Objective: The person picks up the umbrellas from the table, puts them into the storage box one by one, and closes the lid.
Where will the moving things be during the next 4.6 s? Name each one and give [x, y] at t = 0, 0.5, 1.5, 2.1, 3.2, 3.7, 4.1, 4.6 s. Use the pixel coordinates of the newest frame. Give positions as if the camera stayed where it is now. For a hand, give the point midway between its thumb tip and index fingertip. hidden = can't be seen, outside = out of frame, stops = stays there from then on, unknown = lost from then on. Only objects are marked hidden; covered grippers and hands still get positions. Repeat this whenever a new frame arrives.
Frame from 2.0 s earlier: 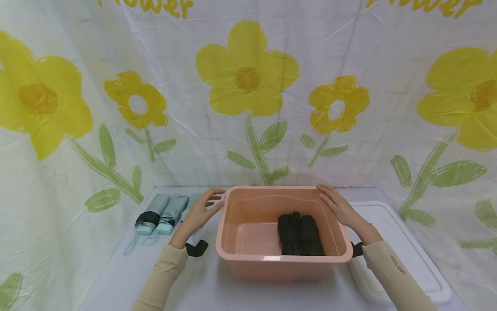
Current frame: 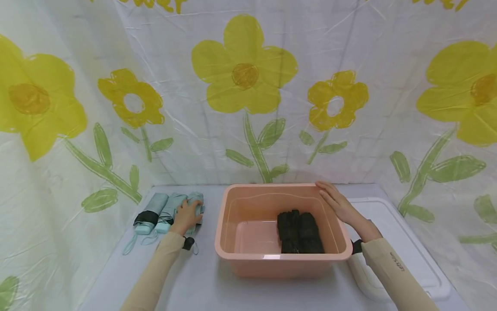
light blue folded umbrella: [193, 210] [194, 211] [197, 212] [204, 213] [206, 213] [204, 211] [206, 208] [211, 200]
left hand: [198, 209] [199, 208] [201, 207] [206, 207] [205, 201] [203, 197] [205, 190] [210, 184]

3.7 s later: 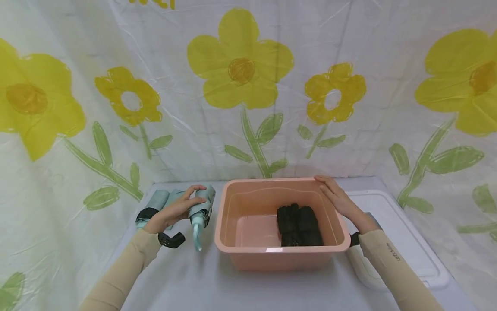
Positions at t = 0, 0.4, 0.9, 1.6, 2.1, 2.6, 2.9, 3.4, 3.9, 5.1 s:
light blue folded umbrella: [202, 206] [203, 203] [208, 195] [223, 197] [236, 203] [248, 204] [255, 206] [261, 211] [266, 219] [273, 230]
left hand: [202, 194] [204, 186] [208, 180] [223, 180] [239, 188] [253, 191] [258, 193] [265, 200] [271, 206] [277, 221]

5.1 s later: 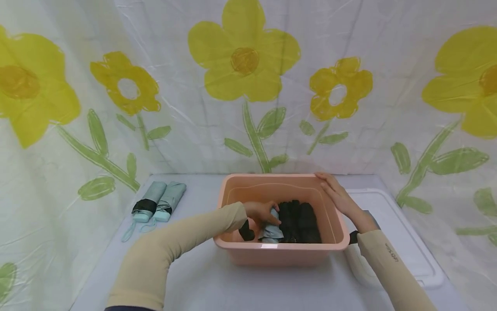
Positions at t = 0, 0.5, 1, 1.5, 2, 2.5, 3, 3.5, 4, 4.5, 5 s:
left hand: [276, 218] [277, 211] [274, 200] [261, 188] [247, 183] [227, 178] [212, 182] [204, 185] [195, 189] [190, 192] [182, 195]

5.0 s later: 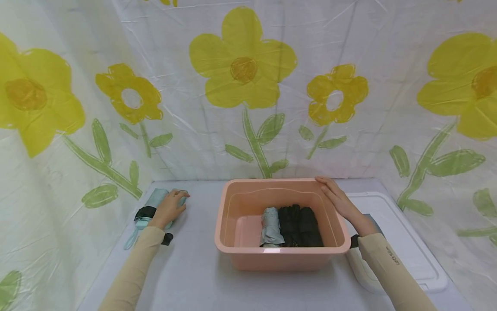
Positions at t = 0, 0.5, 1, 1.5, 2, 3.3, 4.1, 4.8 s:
light blue folded umbrella: [172, 206] [172, 206] [172, 206] [171, 206] [174, 207] [178, 207] [190, 206] [196, 202]
left hand: [184, 201] [176, 209] [175, 209] [177, 209] [180, 207] [184, 202] [194, 200] [197, 194]

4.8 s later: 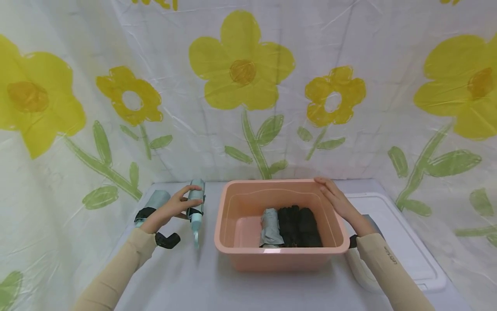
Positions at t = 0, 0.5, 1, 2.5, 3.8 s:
light blue folded umbrella: [196, 202] [200, 198] [214, 196] [252, 209] [261, 221]
left hand: [197, 195] [200, 190] [213, 186] [253, 199] [263, 215]

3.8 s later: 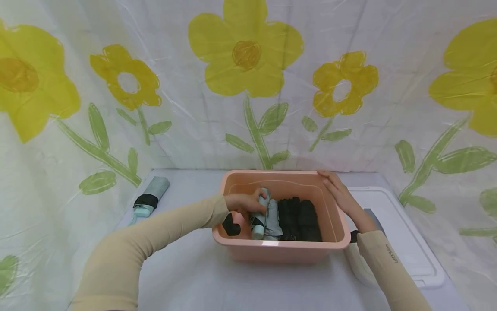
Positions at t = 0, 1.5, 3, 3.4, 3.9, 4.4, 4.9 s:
light blue folded umbrella: [261, 213] [257, 223] stops
left hand: [263, 207] [263, 214] [264, 207] [263, 200] [259, 195] [250, 194] [233, 185]

